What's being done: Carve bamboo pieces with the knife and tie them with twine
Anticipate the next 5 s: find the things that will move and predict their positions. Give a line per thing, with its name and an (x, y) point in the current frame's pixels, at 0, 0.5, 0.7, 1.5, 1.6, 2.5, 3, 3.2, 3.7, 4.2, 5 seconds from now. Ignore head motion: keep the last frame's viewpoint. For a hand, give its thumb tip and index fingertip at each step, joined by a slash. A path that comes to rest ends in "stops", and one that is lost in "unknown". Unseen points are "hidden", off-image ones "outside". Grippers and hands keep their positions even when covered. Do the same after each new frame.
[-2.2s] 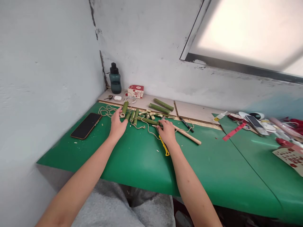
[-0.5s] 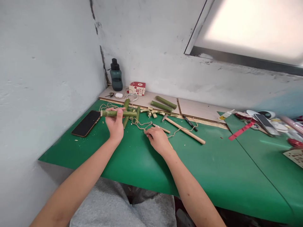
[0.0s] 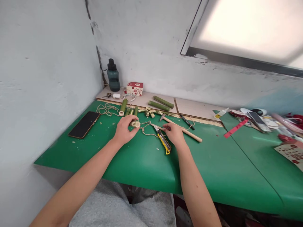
thick green bamboo tube: (134, 124) (134, 124) (134, 124) (122, 119) (123, 119) (127, 120) (137, 123) (138, 122) (137, 118) (135, 119) (139, 131)
yellow and black utility knife: (162, 139) (162, 139) (162, 139) (162, 139) (162, 139) (162, 139) (159, 134) (161, 133) (162, 132) (163, 132) (187, 122)
thin wooden pencil: (161, 128) (168, 120) (165, 122) (164, 120) (163, 120) (161, 127) stops
left hand: (138, 125)/(138, 121) (141, 125)/(139, 125) (141, 125)/(138, 125) (117, 113)/(120, 112) (119, 113)/(122, 112) (132, 113)/(129, 111) (139, 125)/(140, 118) (135, 127)/(138, 121) (135, 124)/(140, 120) (133, 116)/(123, 112) (139, 121)/(134, 117)
right hand: (165, 128)/(163, 127) (172, 119)/(171, 119) (171, 122)/(171, 121) (165, 121)/(167, 120) (164, 123)/(166, 121) (152, 132)/(154, 132) (156, 136)/(157, 133) (158, 136)/(159, 132) (163, 136)/(162, 132) (164, 134)/(163, 127) (187, 118)/(191, 116)

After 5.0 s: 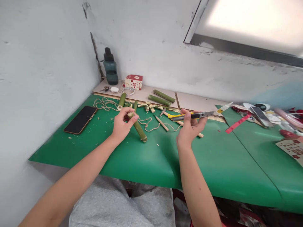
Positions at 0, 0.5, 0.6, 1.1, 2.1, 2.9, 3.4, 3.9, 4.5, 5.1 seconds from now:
thick green bamboo tube: (138, 127) (131, 121) (130, 120) (135, 119) (139, 120) (138, 120) (138, 120) stops
yellow and black utility knife: (191, 116) (165, 125) (155, 130) (150, 132) (145, 131) (140, 130) (146, 131) (155, 131) (148, 130) (145, 130)
left hand: (138, 115)/(133, 111) (129, 110)/(124, 110) (128, 110)/(124, 109) (137, 115)/(134, 104) (141, 120)/(141, 116) (141, 121)/(140, 115) (141, 121)/(140, 116) (141, 119)/(138, 117) stops
right hand: (189, 113)/(194, 110) (157, 122)/(156, 123) (149, 129)/(147, 130) (148, 132)/(145, 132) (143, 132)/(141, 131) stops

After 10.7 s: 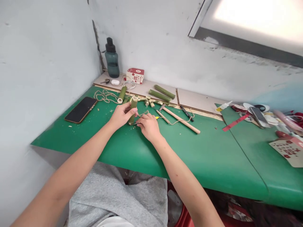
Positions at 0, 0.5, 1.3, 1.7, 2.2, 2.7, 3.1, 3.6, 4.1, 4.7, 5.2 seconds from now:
left hand: (138, 109)/(136, 111) (137, 108)/(132, 108) (139, 110)/(135, 112) (136, 106)/(133, 109) (137, 107)/(135, 109) (136, 108)/(134, 110) (136, 104)/(132, 106) (136, 104)/(134, 107) (138, 104)/(135, 108) (137, 104)/(133, 106) (135, 102)/(128, 109)

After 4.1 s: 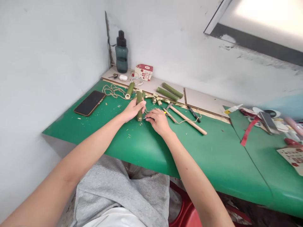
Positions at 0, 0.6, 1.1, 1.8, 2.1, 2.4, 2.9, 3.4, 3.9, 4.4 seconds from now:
thick green bamboo tube: (139, 105) (139, 105) (136, 105) (142, 107) (140, 106) (139, 107) (139, 106) (140, 106) (132, 105) (131, 104)
yellow and black utility knife: (152, 117) (154, 116) (151, 116) (151, 116) (152, 117) (152, 117) (152, 117) (151, 117) (154, 117) (159, 113)
left hand: (147, 101)/(144, 105) (146, 101)/(142, 103) (145, 98)/(137, 105) (153, 107)/(143, 111) (151, 105)/(141, 109) (150, 105)/(142, 109) (150, 104)/(141, 108) (152, 106)/(143, 110) (140, 99)/(132, 105) (138, 95)/(130, 102)
right hand: (145, 118)/(144, 118) (146, 118)/(145, 118) (144, 118)/(142, 118) (143, 120)/(141, 120) (145, 120)/(142, 120) (144, 119)/(143, 119) (145, 120)/(143, 120) (144, 120)/(142, 120) (149, 118)/(147, 117) (155, 112)/(153, 111)

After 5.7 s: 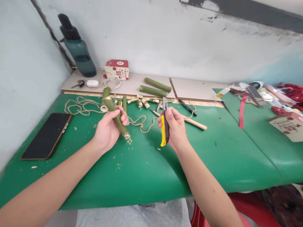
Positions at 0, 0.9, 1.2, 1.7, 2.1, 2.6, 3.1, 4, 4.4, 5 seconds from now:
thick green bamboo tube: (117, 118) (116, 115) (117, 117) (117, 120) (116, 119) (122, 123) (122, 122) (119, 121) (121, 121) (118, 120)
yellow and black utility knife: (165, 124) (142, 129) (141, 127) (140, 128) (140, 129) (142, 129) (140, 128) (140, 127) stops
left hand: (121, 110)/(121, 110) (124, 105)/(118, 107) (126, 107)/(121, 109) (131, 110)/(122, 118) (130, 109)/(120, 118) (135, 116)/(126, 122) (136, 113)/(125, 120) (133, 109)/(123, 114) (136, 112)/(126, 118) (131, 107)/(122, 114)
right hand: (167, 109)/(164, 115) (136, 132)/(135, 132) (134, 130)/(133, 130) (131, 132)/(131, 133) (131, 133)/(131, 133) (131, 132)/(132, 134) (132, 133)/(132, 134) (131, 131)/(131, 132) stops

